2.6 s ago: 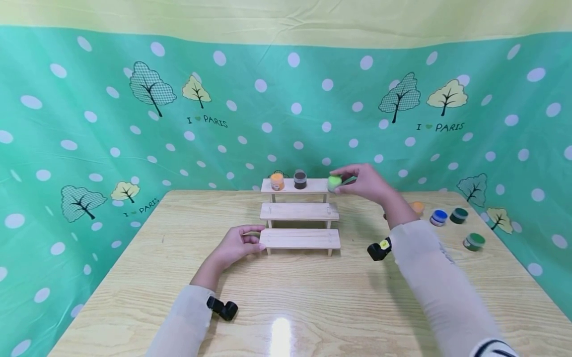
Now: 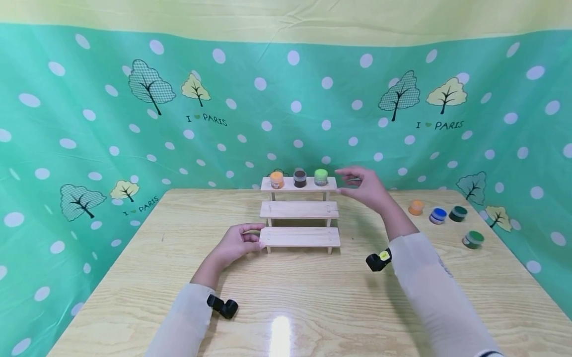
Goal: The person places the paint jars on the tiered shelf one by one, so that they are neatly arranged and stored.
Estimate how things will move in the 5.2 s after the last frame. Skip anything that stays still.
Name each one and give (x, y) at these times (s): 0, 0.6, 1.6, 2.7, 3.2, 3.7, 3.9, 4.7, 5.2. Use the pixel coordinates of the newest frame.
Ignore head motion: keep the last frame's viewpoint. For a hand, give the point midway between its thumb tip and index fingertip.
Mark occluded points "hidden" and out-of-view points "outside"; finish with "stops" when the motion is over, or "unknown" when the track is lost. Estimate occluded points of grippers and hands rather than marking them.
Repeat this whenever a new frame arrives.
right hand: (334, 182) (342, 191) (361, 203) (391, 212) (399, 213) (399, 213) (398, 213) (391, 211) (389, 211)

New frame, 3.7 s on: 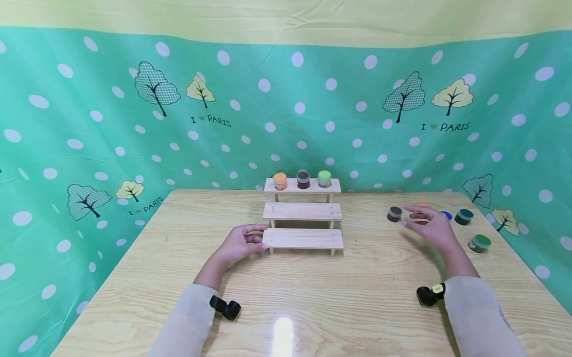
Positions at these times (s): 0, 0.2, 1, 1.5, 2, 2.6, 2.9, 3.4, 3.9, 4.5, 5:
dark brown paint jar: (394, 214) (394, 214) (394, 213) (394, 213) (392, 213) (386, 208) (384, 207) (375, 204) (363, 204) (345, 205) (327, 209)
right hand: (403, 215) (402, 215) (395, 213) (393, 213) (392, 212) (386, 207) (382, 205) (373, 204) (361, 203) (343, 206) (325, 211)

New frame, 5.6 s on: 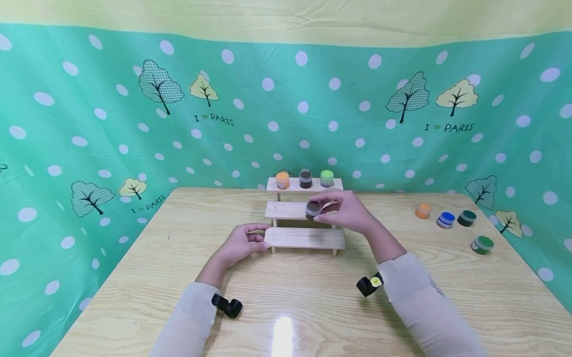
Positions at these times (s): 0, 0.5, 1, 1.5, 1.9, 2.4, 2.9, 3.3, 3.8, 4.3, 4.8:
dark brown paint jar: (313, 209) (302, 209) (295, 208) (288, 207) stops
right hand: (309, 211) (300, 209) (291, 208) (284, 207) (281, 206) (285, 206) (294, 205) (302, 205) (312, 206) (324, 210) (338, 212)

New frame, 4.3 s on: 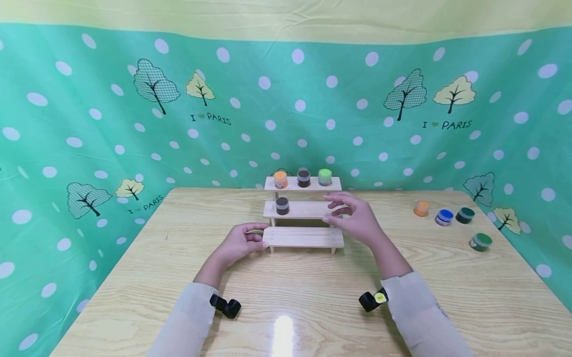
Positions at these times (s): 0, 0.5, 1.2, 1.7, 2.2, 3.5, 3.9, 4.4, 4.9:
right hand: (321, 209) (335, 211) (364, 212) (388, 212) (414, 213) (463, 220) (476, 224) (483, 228) (482, 231)

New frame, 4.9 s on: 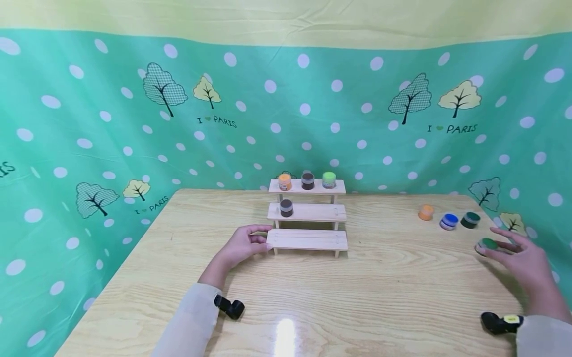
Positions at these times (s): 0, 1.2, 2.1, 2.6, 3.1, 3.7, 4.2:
green paint jar: (486, 246) (482, 241) (465, 231) (453, 228) (433, 230) (408, 229) (391, 227)
right hand: (488, 236) (482, 240) (464, 232) (453, 229) (434, 230) (409, 230) (390, 225)

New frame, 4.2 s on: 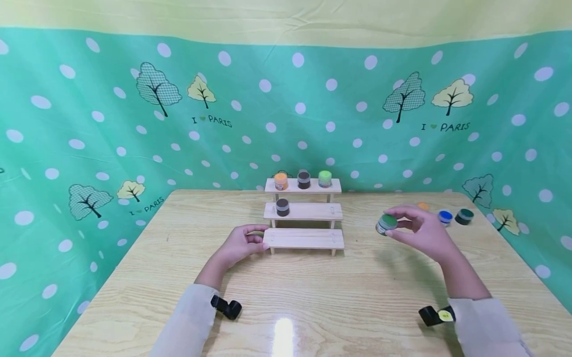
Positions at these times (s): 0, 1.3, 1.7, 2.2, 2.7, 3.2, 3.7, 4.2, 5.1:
green paint jar: (386, 224) (338, 212) (328, 209) (321, 208) (313, 207) (307, 206) stops
right hand: (386, 223) (335, 212) (326, 209) (317, 208) (309, 207) (303, 206) (306, 205) (317, 208) (349, 211)

